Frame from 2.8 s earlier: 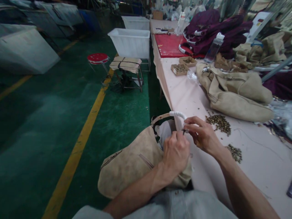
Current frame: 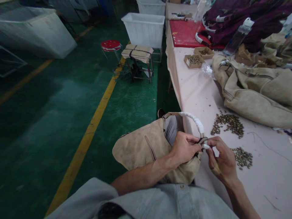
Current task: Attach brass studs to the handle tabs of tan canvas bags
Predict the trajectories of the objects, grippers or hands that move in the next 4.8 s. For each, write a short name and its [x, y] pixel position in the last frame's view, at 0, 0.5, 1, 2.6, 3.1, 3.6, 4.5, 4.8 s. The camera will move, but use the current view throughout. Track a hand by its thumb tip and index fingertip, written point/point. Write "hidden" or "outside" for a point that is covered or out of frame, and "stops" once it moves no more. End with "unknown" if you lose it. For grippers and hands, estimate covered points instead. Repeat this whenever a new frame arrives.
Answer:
tan canvas bag with white-wrapped handle: [153, 149] [153, 150] [153, 150] [158, 162] [151, 172] [150, 165] [155, 169] [158, 167]
left hand: [205, 149]/[205, 145] [204, 152]/[201, 149] [200, 153]/[194, 147] [169, 127]/[170, 123] [153, 131]/[156, 130] [154, 142]/[157, 142] [181, 141]/[183, 137] [187, 140]/[187, 137]
right hand: [208, 147]/[207, 147] [206, 147]/[210, 139] [202, 147]/[207, 139] unknown

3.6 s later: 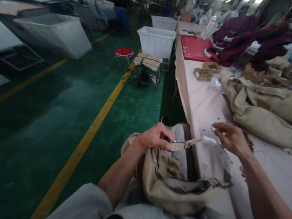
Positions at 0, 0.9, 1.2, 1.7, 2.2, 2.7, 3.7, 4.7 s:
tan canvas bag with white-wrapped handle: [169, 173] [167, 179] [171, 178] [173, 174] [174, 176] [174, 178] [175, 171] [175, 164]
left hand: [174, 150]/[174, 150] [197, 152]/[197, 147] [202, 151]/[201, 148] [205, 153]/[204, 148] [206, 154]/[205, 149] [206, 155]/[205, 151] [210, 154]/[206, 153] [209, 154]/[206, 156]
right hand: [214, 132]/[212, 129] [218, 144]/[214, 139] [208, 153]/[204, 150] [212, 153]/[208, 150] [212, 153]/[210, 154] [211, 153]/[212, 150] [216, 152]/[213, 151] [239, 159]/[237, 159]

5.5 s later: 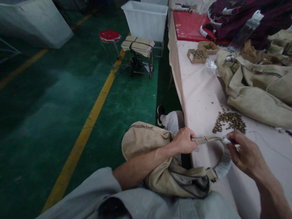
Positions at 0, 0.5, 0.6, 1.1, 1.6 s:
left hand: [195, 143]/[195, 146] [194, 147]/[193, 141] [193, 148]/[192, 143] [191, 148]/[192, 143] [191, 147]/[190, 141]
right hand: [227, 144]/[226, 141] [204, 149]/[201, 147] [203, 149]/[200, 148] [202, 147]/[200, 148] [198, 144]/[199, 144]

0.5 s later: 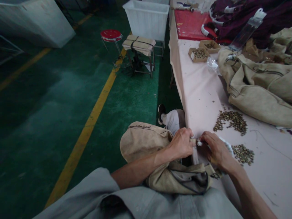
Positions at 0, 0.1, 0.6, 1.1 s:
right hand: [205, 146]/[201, 144] [204, 146]/[201, 145] [203, 145]/[200, 145] [199, 141]/[200, 141]

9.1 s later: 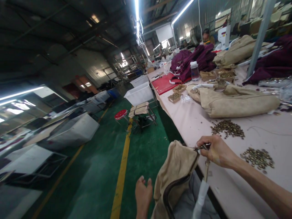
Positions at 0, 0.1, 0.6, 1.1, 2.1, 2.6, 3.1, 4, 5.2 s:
tan canvas bag with white-wrapped handle: [176, 179] [175, 181] [173, 173] [176, 174] [184, 167] [178, 166] [178, 173] [180, 169] [189, 171]
left hand: [151, 172]/[149, 169] [159, 164]/[156, 158] [190, 148]/[190, 144] [186, 142]/[187, 138] [197, 158]/[199, 165] [195, 162]/[196, 175] [203, 155]/[206, 163] [207, 152]/[212, 149] [209, 158]/[214, 160]
right hand: [204, 152]/[198, 149] [203, 153]/[197, 151] [196, 152]/[194, 138] [199, 142]/[196, 138] [204, 153]/[211, 162] [199, 162]/[207, 169] [226, 134]/[225, 133] [227, 139]/[230, 141] [220, 151]/[220, 153]

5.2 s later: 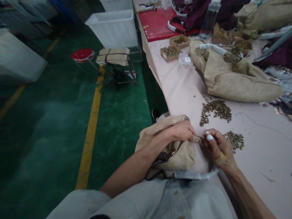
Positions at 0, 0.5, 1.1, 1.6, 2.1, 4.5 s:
tan canvas bag with white-wrapped handle: [167, 149] [167, 148] [167, 147] [166, 147] [165, 148] outside
left hand: [192, 140]/[196, 143] [196, 142]/[199, 142] [194, 142]/[196, 144] [193, 145]/[196, 147] [200, 144]/[201, 142] [233, 175]/[204, 158]
right hand: [209, 137]/[206, 137] [204, 144]/[200, 141] [202, 143]/[201, 141] [204, 145]/[203, 142] [213, 150]/[214, 147] unknown

